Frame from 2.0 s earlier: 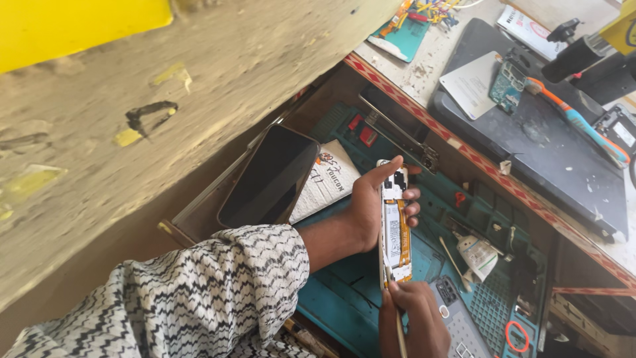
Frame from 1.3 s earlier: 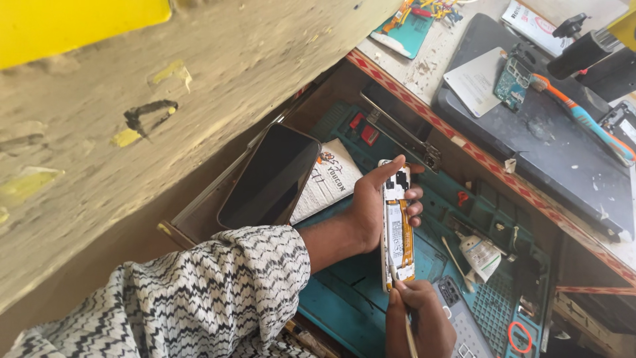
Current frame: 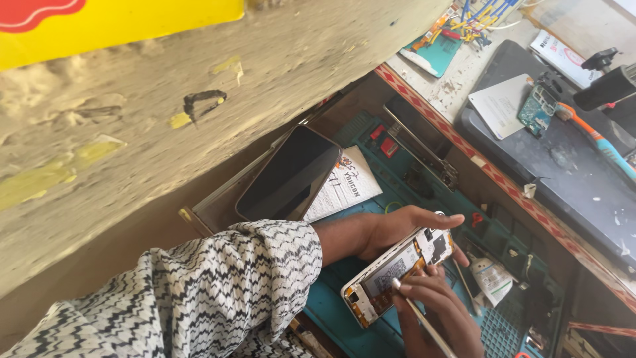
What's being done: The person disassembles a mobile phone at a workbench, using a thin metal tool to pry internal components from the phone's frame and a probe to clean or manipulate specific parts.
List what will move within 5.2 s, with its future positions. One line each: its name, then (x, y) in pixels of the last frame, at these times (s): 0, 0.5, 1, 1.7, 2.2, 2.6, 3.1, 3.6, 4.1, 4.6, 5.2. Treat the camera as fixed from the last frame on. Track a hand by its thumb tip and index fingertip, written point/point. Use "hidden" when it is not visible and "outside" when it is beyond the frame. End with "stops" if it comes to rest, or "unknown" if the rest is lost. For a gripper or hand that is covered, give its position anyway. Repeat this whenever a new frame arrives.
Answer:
thin silver metal blade tool: (419, 316) (423, 315) (415, 326) (423, 321) (426, 338) (425, 337) (436, 330) (442, 331) (453, 328) (445, 331) (438, 332)
left hand: (461, 217)/(466, 268) (466, 239)/(455, 283) (467, 238)/(454, 281) (462, 231)/(457, 281) (463, 210)/(467, 274) (449, 212)/(463, 271) (468, 216)/(469, 273) (469, 218)/(473, 273) (472, 215)/(474, 269) (476, 224)/(473, 272) (475, 223)/(471, 273)
right hand: (398, 297)/(407, 290) (405, 295)/(411, 292) (396, 302)/(401, 298) (396, 298)/(402, 290) (398, 299)/(404, 293) (399, 302)/(405, 292) (408, 296)/(417, 289) (412, 297)/(421, 288) (424, 297)/(433, 284) (415, 298)/(419, 290) (409, 301)/(415, 291)

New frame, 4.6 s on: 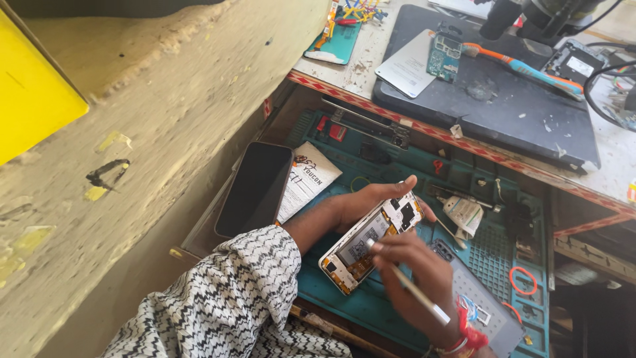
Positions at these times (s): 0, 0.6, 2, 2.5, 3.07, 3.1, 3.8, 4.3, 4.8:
thin silver metal blade tool: (405, 281) (402, 284) (404, 283) (401, 283) (408, 277) (410, 274) (401, 284) (414, 272) (416, 264)

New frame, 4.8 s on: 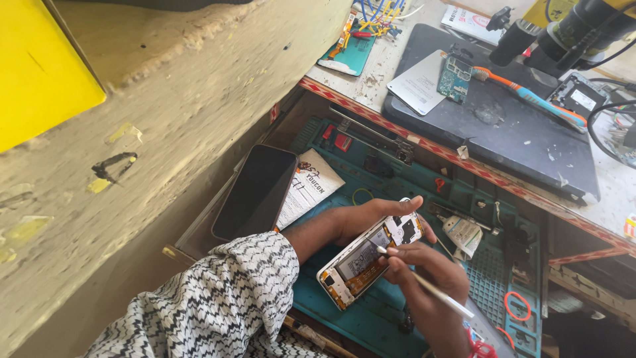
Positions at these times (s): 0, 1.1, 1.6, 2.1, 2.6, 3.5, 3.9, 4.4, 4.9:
thin silver metal blade tool: (421, 280) (445, 255) (442, 234) (437, 228) (434, 233) (405, 294) (409, 294) (404, 298) (404, 298)
left hand: (417, 198)/(430, 240) (415, 196)/(416, 250) (414, 194)/(406, 248) (414, 195)/(394, 250) (411, 194)/(393, 248) (414, 198)/(431, 242) stops
right hand: (387, 265)/(387, 262) (416, 245)/(410, 239) (423, 232)/(409, 230) (417, 227)/(403, 230) (416, 234)/(403, 233) (382, 276)/(384, 259) (383, 270)/(390, 264) (378, 271)/(383, 265) (378, 272)/(383, 265)

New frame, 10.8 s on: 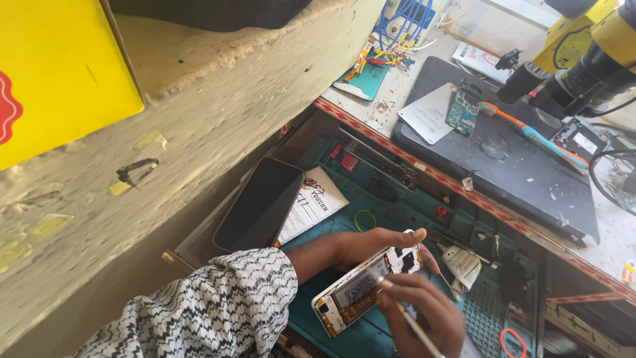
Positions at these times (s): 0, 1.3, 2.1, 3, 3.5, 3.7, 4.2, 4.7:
thin silver metal blade tool: (409, 318) (416, 316) (437, 286) (426, 277) (428, 279) (439, 272) (438, 275) (430, 275)
left hand: (421, 228)/(435, 272) (419, 229)/(435, 269) (418, 227)/(429, 270) (418, 226)/(421, 279) (419, 227)/(409, 278) (420, 226)/(405, 279) (419, 228)/(396, 279) (421, 229)/(394, 279)
right hand: (381, 296)/(385, 289) (385, 292)/(387, 282) (414, 274)/(406, 275) (400, 265)/(390, 266) (402, 268)/(391, 271) (412, 262)/(402, 262) (410, 266)/(401, 267) (402, 267)/(394, 269)

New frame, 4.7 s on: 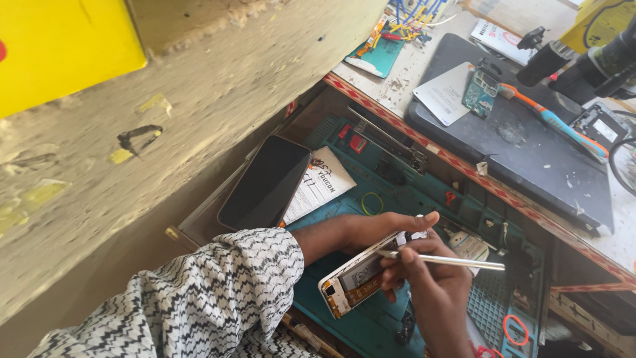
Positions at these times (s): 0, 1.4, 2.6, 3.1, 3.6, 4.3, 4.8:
opened white phone with exposed battery: (374, 267) (380, 270) (364, 272) (376, 275) (368, 283) stops
thin silver metal blade tool: (441, 260) hidden hidden (520, 294) (492, 292) (499, 254) (487, 253)
crumpled white packet: (470, 248) (589, 293) hidden hidden hidden hidden hidden
left hand: (433, 213)/(403, 263) (440, 215)/(455, 258) (417, 206)/(438, 256) (432, 207)/(446, 274) (434, 222)/(422, 289) (435, 216)/(420, 284) (435, 222)/(418, 285)
right hand: (412, 251)/(403, 253) (581, 301)/(625, 291) (510, 240)/(506, 224) (495, 262)/(475, 251) (448, 265)/(449, 259) (459, 242)/(450, 245) (449, 243)/(440, 248)

